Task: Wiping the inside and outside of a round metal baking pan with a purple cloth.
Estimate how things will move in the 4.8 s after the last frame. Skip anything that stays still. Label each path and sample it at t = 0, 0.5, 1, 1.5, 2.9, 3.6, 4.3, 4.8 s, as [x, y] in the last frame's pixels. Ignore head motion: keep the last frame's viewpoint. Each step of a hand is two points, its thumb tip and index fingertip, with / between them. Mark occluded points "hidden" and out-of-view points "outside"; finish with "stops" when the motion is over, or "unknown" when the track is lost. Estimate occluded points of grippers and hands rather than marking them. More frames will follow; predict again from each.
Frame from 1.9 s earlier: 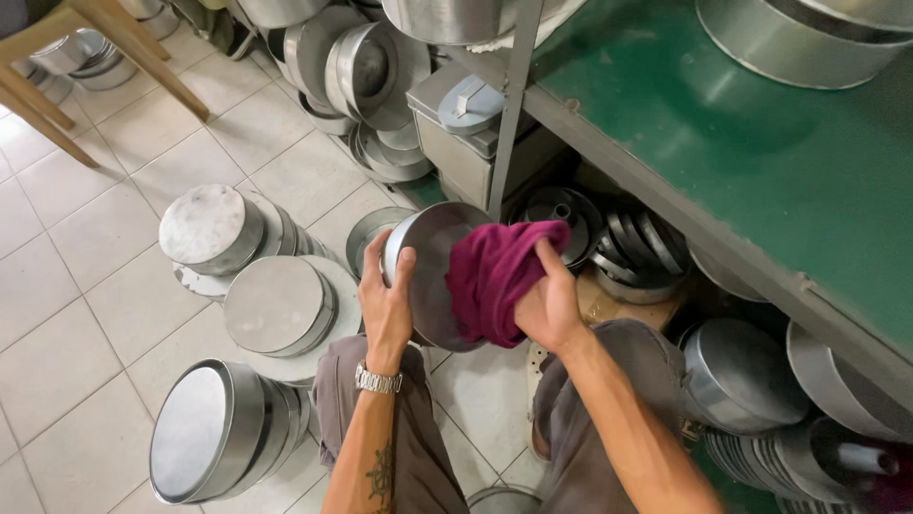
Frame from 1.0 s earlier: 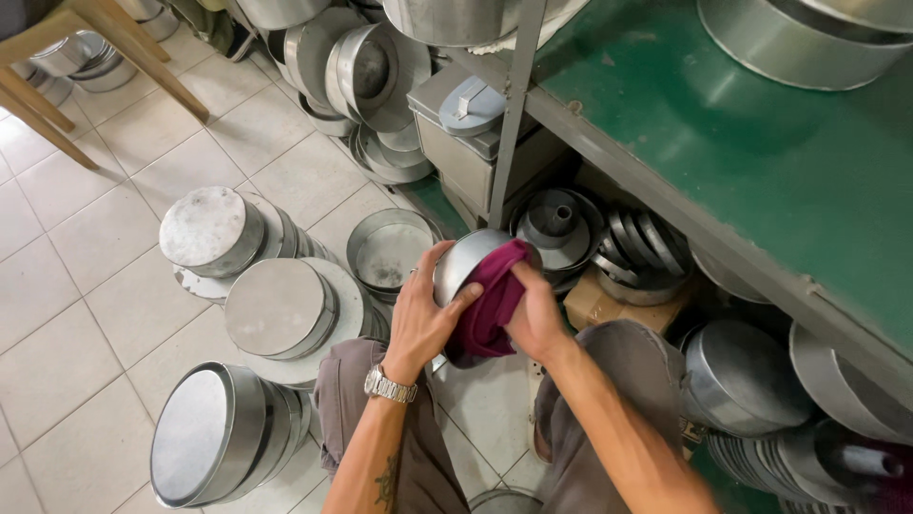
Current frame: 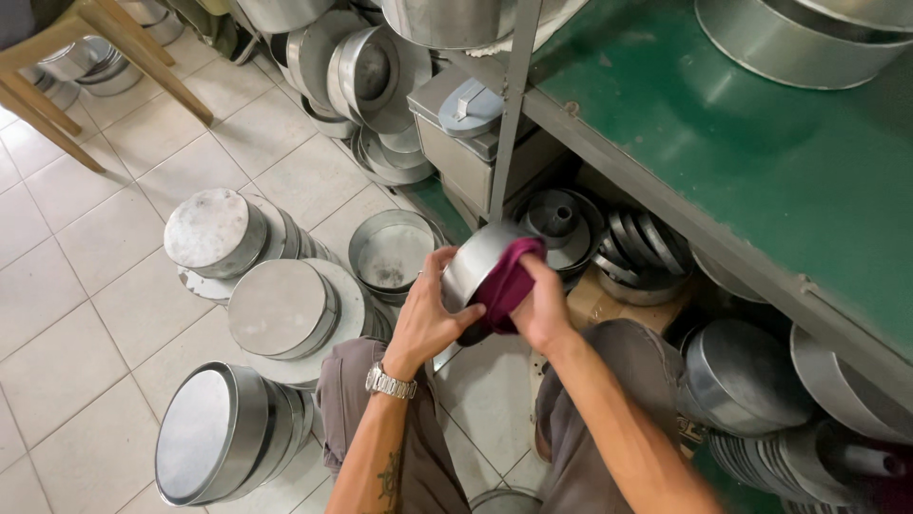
purple cloth: [506, 288] [498, 285] [517, 282] [506, 282] [516, 282] [515, 278] [503, 279] [522, 278]
right hand: [518, 252]/[516, 263] [500, 251]/[502, 258] [545, 238]/[536, 250] [520, 247]/[514, 256] [544, 239]/[536, 251] [540, 241]/[528, 254] [512, 251]/[508, 257] [549, 237]/[539, 248]

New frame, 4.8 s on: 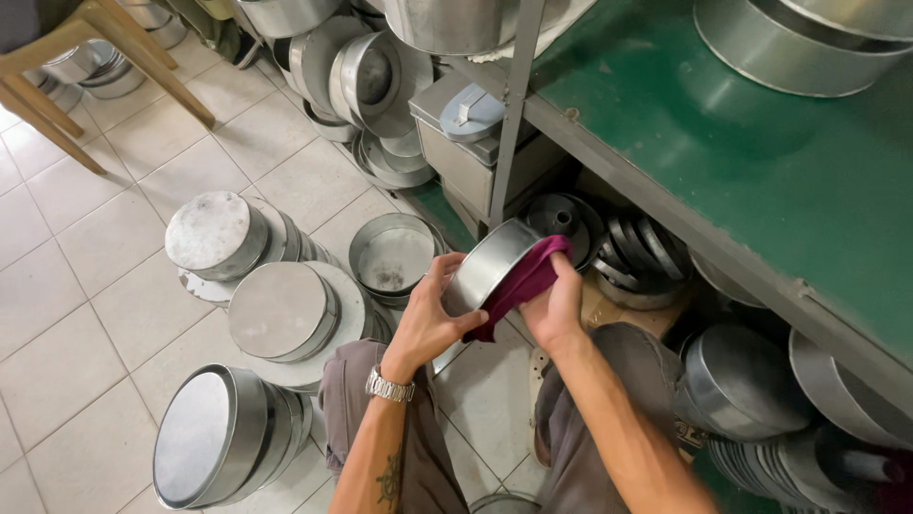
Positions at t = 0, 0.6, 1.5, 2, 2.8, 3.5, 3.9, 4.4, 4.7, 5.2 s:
round metal baking pan: [492, 271] [485, 274] [493, 273] [491, 274] [487, 270] [476, 299] [486, 302] [472, 284] [463, 287] [473, 288]
purple cloth: [522, 281] [499, 286] [518, 285] [502, 288] [492, 290] [512, 286] [454, 284] [468, 331] [499, 305] [500, 255]
left hand: [490, 317]/[467, 258] [485, 300]/[455, 250] [490, 320]/[467, 259] [494, 300]/[459, 249] [491, 297]/[451, 249] [453, 269]/[435, 235] [447, 268]/[440, 239] [451, 271]/[433, 233] [432, 264]/[419, 236] [423, 254]/[417, 234]
right hand: [549, 241]/[539, 252] [502, 249]/[495, 260] [543, 249]/[536, 260] [501, 260]/[500, 270] [492, 257]/[487, 271] [537, 250]/[528, 264] [468, 318]/[449, 292] [464, 332]/[460, 318] [478, 272]/[495, 259] [514, 305]/[498, 292]

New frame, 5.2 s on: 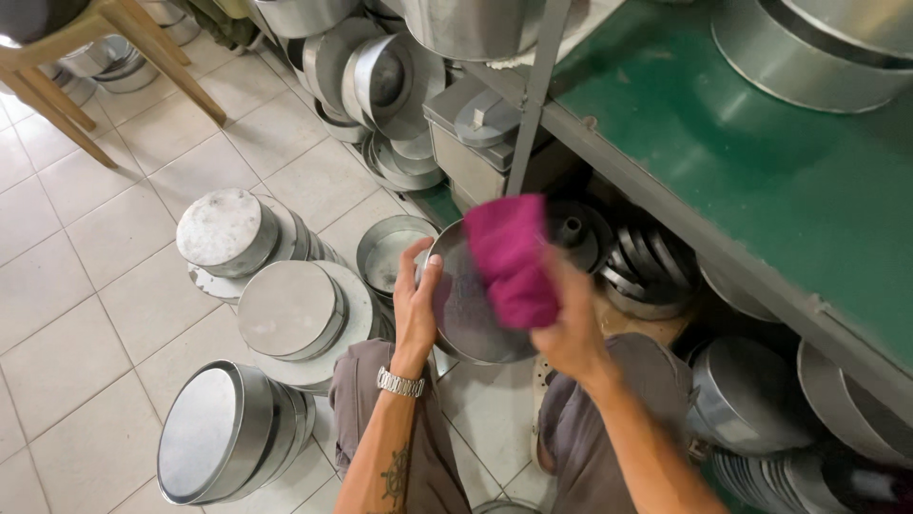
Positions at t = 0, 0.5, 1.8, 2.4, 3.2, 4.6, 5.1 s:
round metal baking pan: [482, 293] [483, 291] [482, 320] [449, 283] [455, 313] [463, 312] [454, 323]
purple cloth: [512, 261] [486, 275] [501, 265] [514, 259] [468, 283] [490, 268] [460, 285]
left hand: [434, 258]/[428, 237] [424, 260]/[418, 234] [476, 293]/[453, 318] [430, 276]/[436, 290] [435, 292]/[449, 293] [444, 291]/[464, 290] [432, 263]/[451, 297]
right hand: [525, 312]/[508, 298] [435, 327]/[422, 312] [505, 261]/[497, 262] [600, 216]/[532, 212] [485, 282]/[456, 266] [503, 291]/[480, 266] [473, 348]/[432, 306]

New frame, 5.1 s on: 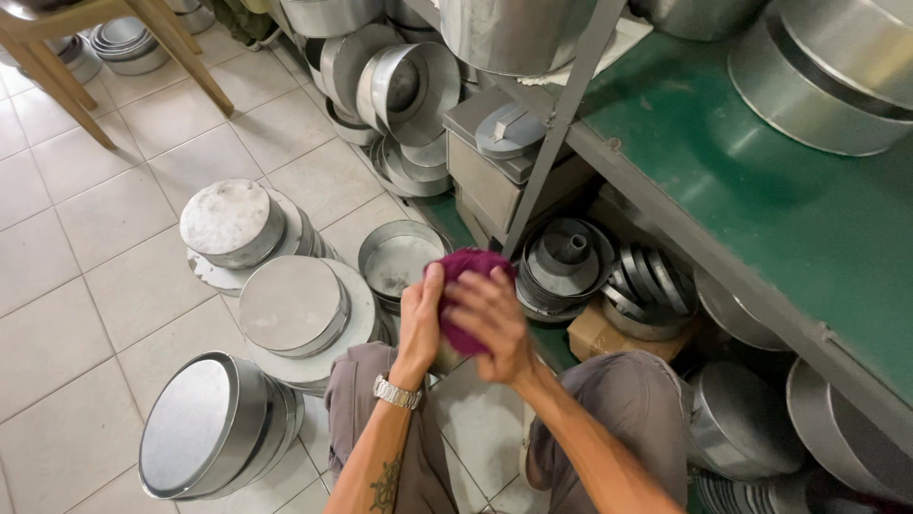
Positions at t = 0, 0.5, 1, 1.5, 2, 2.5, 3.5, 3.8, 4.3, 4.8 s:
round metal baking pan: [459, 328] [462, 321] [462, 327] [464, 322] [464, 317] [468, 325] [462, 323] [446, 265] [462, 323] [469, 318]
purple cloth: [472, 290] [496, 286] [477, 284] [490, 289] [480, 272] [494, 289] [482, 286] [468, 302] [480, 268] [546, 334]
left hand: [442, 267]/[458, 303] [450, 286]/[460, 301] [455, 272]/[459, 302] [453, 289]/[468, 300] [452, 277]/[457, 301] [440, 279]/[453, 300] [438, 285]/[456, 283] [376, 272]/[387, 298] [440, 280]/[450, 295] [380, 249]/[396, 254]
right hand: [482, 353]/[442, 309] [499, 311]/[469, 290] [472, 324]/[452, 297] [489, 306]/[474, 281] [492, 301]/[477, 263] [453, 358]/[445, 320] [451, 348]/[442, 306] [447, 381]/[421, 345] [485, 286]/[468, 246] [510, 272]/[499, 276]

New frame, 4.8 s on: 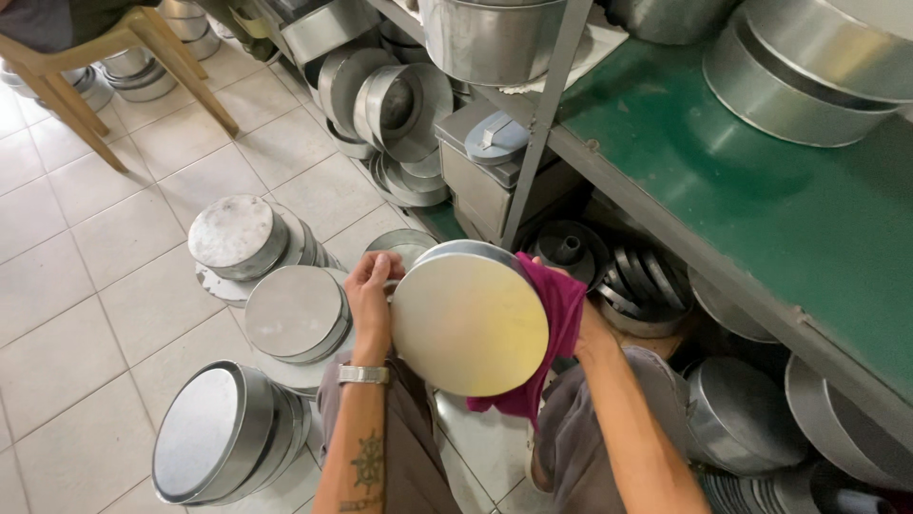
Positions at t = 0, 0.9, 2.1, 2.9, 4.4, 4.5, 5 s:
round metal baking pan: [469, 318] [482, 286] [464, 296] [448, 291] [476, 312] [471, 300] [464, 301]
purple cloth: [545, 331] [496, 332] [488, 299] [464, 340] [467, 358] [470, 336] [458, 346]
left hand: [383, 254]/[398, 259] [440, 260]/[431, 238] [442, 279]/[426, 242] [435, 276]/[396, 242] [468, 283]/[446, 261] [486, 300]/[455, 255] [435, 269]/[431, 253]
right hand: [507, 272]/[498, 276] [463, 334]/[447, 325] [490, 315]/[485, 301] [482, 347]/[485, 347] [461, 318]/[458, 305] [484, 291]/[484, 283] [454, 357]/[453, 360]

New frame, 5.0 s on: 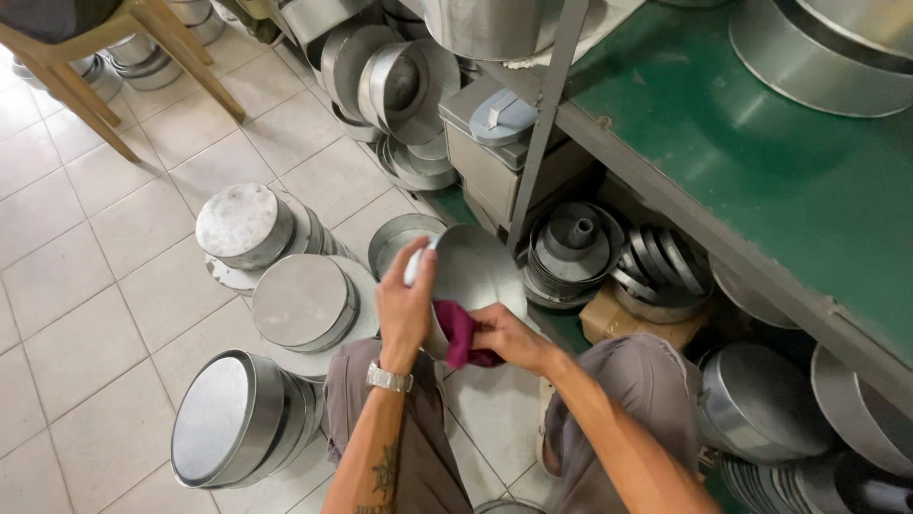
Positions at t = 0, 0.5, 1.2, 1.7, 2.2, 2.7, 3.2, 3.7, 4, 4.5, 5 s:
round metal baking pan: [466, 290] [471, 284] [457, 287] [459, 285] [481, 297] [466, 298] [453, 286] [494, 319] [464, 315] [459, 310] [460, 318]
purple cloth: [462, 334] [462, 336] [463, 354] [482, 341] [500, 312] [490, 302] [464, 345] [508, 291] [504, 284] [481, 273] [485, 275]
left hand: [435, 257]/[432, 240] [451, 260]/[447, 233] [427, 250]/[427, 232] [417, 255]/[419, 232] [463, 270]/[461, 245] [446, 296]/[444, 242] [415, 282]/[405, 241] [483, 308]/[462, 321] [446, 278]/[447, 302] [445, 268]/[450, 291] [445, 279]/[460, 286]
right hand: [459, 345]/[458, 349] [457, 343]/[449, 337] [463, 364]/[474, 373] [494, 343]/[493, 359] [526, 263]/[527, 254] [496, 305]/[482, 285] [453, 364]/[446, 334] [503, 292]/[503, 286] [486, 305]/[474, 282] [475, 298]/[461, 269] [457, 322]/[446, 289]

